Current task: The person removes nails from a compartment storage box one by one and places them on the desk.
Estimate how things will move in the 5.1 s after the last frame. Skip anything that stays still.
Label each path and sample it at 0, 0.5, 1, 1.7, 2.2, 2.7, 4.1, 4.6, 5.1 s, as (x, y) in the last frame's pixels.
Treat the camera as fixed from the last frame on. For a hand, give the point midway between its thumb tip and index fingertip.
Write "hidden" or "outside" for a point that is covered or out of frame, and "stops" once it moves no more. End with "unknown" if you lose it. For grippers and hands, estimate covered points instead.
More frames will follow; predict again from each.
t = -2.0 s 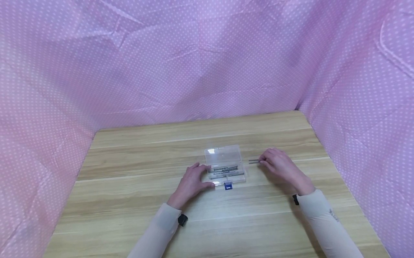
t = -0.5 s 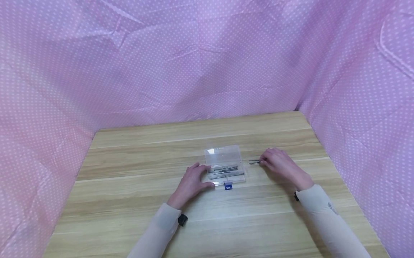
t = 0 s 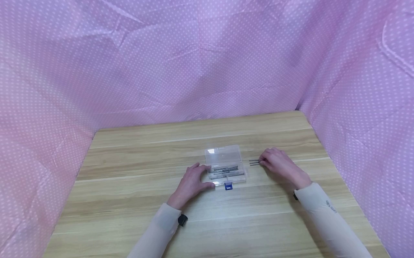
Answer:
right hand: (260, 164) (261, 165) (260, 164) (254, 161) (245, 164) (237, 168) (230, 172) stops

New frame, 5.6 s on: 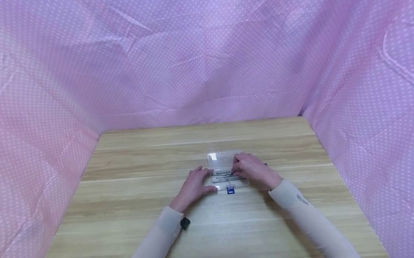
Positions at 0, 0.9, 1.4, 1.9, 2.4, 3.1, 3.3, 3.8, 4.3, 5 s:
thin steel nail: hidden (229, 174) (229, 172) (230, 171) (235, 170) (242, 169) (244, 168) (250, 169) (256, 170) (258, 170)
right hand: (232, 177) (233, 176) (233, 173) (234, 172) (239, 171) (246, 170) (248, 170) (253, 170) (259, 171) (261, 171)

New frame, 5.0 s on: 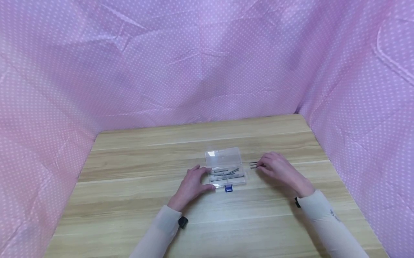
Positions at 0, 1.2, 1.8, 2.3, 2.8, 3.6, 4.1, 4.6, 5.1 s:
right hand: (258, 169) (257, 170) (258, 169) (258, 168) (255, 166) (244, 169) (239, 170) (234, 170) (233, 171)

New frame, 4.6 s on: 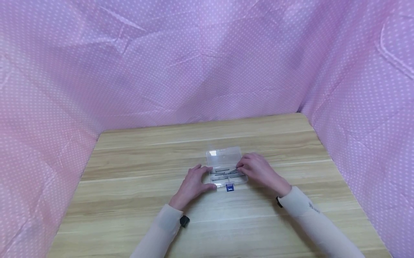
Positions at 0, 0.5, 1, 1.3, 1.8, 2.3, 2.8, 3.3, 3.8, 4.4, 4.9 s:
right hand: (237, 171) (235, 172) (234, 173) (233, 173) stops

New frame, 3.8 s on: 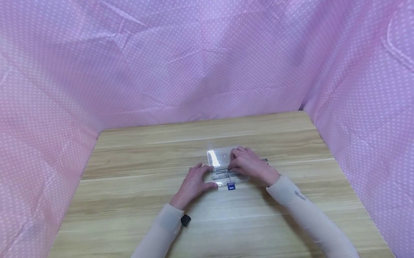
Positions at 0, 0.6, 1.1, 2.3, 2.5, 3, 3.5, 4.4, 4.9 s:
thin steel nail: hidden (226, 172) (228, 172) (235, 170) (237, 169) (245, 167) (251, 165) (259, 165) (262, 164)
right hand: (229, 172) (229, 172) (231, 172) (239, 170) (242, 169) (248, 167) (254, 166) (263, 166) (268, 166)

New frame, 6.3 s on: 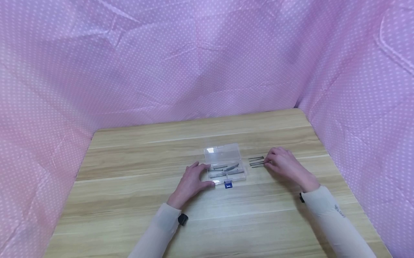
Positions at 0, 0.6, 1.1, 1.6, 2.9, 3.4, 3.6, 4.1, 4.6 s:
right hand: (265, 167) (266, 166) (265, 165) (261, 163) (244, 166) (237, 169) (235, 169) (232, 169) (231, 170)

